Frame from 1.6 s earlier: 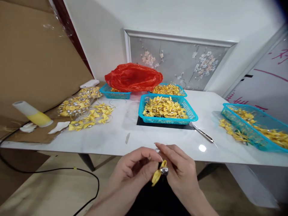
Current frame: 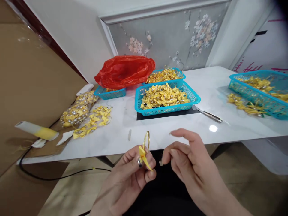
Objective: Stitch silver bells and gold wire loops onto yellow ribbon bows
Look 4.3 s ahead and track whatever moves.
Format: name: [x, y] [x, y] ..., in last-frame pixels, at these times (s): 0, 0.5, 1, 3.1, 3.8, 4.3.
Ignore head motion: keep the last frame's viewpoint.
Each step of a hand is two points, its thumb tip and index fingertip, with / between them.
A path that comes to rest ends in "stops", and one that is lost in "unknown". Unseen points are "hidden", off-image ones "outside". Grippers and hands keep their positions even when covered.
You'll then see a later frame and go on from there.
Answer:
yellow ribbon bow with silver bell and gold loop: [143, 157] [135, 159] [153, 128] [149, 131] stops
sewing needle with yellow thread: hidden [146, 162] [182, 135] [178, 82] hidden hidden
left hand: [144, 154]/[144, 155] [143, 155]/[139, 153] [153, 126]/[152, 125] unknown
right hand: [173, 149]/[166, 140] [157, 155]/[151, 169] [186, 137]/[183, 139] [175, 92]/[184, 105] unknown

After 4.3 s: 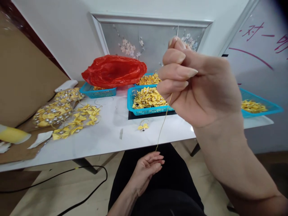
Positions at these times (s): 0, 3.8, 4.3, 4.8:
sewing needle with yellow thread: [177, 34] hidden hidden [211, 97]
left hand: [160, 160]/[160, 153] [41, 143]/[33, 138] unknown

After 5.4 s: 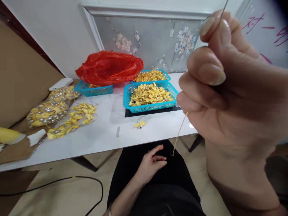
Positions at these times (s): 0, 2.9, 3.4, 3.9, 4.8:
yellow ribbon bow with silver bell and gold loop: [140, 124] [140, 124] [140, 124] [150, 129] [155, 144]
left hand: [166, 156]/[166, 150] [133, 175]/[121, 177] [135, 130]/[135, 126] [147, 130]/[148, 134] [150, 139]/[150, 149]

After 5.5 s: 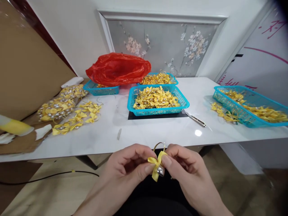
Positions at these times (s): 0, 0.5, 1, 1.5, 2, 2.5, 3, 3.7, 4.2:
yellow ribbon bow with silver bell and gold loop: [158, 164] [157, 167] [157, 169] [154, 172] [147, 164] [147, 166] [149, 166] [148, 167] [148, 169]
sewing needle with yellow thread: hidden hidden hidden [172, 165] [158, 166] [156, 162] [158, 163] [160, 163] [161, 165]
left hand: [156, 163]/[157, 161] [155, 166]/[159, 164] [156, 177]/[157, 177] [154, 180]/[152, 173] [142, 167]/[143, 157] [142, 167]/[144, 158] [144, 166]/[146, 162] [144, 161]/[147, 165] [147, 160]/[149, 168]
right hand: [162, 155]/[163, 171] [161, 160]/[162, 174] [160, 164]/[159, 178] [175, 160]/[166, 151] [166, 168]/[160, 169] [164, 167]/[156, 169] [166, 164]/[157, 167] [166, 164]/[159, 169] [164, 163]/[154, 167]

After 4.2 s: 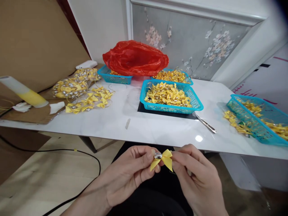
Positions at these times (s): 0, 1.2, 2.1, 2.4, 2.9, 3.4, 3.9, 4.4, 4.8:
yellow ribbon bow with silver bell and gold loop: [162, 158] [162, 157] [163, 158] [163, 157] [163, 157] [165, 156] [167, 163] [165, 163] [159, 154]
left hand: [160, 150]/[160, 158] [160, 151]/[159, 158] [160, 152]/[160, 159] [160, 151]/[160, 157] [161, 151]/[161, 157] [161, 157]/[162, 153] [168, 171]/[166, 164] [168, 168]/[167, 163] [160, 157]/[165, 156]
right hand: [175, 157]/[165, 159] [176, 161]/[166, 161] [176, 158]/[166, 161] [177, 158]/[165, 161] [174, 157]/[167, 163] [173, 161]/[166, 162] [172, 165]/[164, 164] [173, 164]/[168, 163] [171, 155]/[159, 155]

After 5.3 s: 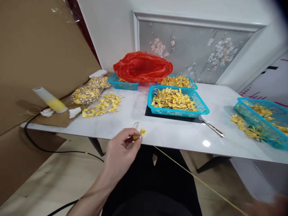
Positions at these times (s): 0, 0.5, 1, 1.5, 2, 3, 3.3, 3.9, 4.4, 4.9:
yellow ribbon bow with silver bell and gold loop: [140, 134] [157, 147] [165, 152] [161, 148] [160, 147] [162, 151] stops
sewing needle with yellow thread: hidden hidden hidden [170, 157] [166, 151] [168, 153] stops
left hand: [143, 138]/[142, 136] [156, 149]/[156, 146] [167, 150]/[162, 151] [156, 146]/[157, 146] [154, 146]/[156, 145] [157, 146]/[159, 149] [156, 149]/[158, 152] [155, 150]/[157, 151] [155, 152]/[158, 153] [156, 151]/[155, 152]

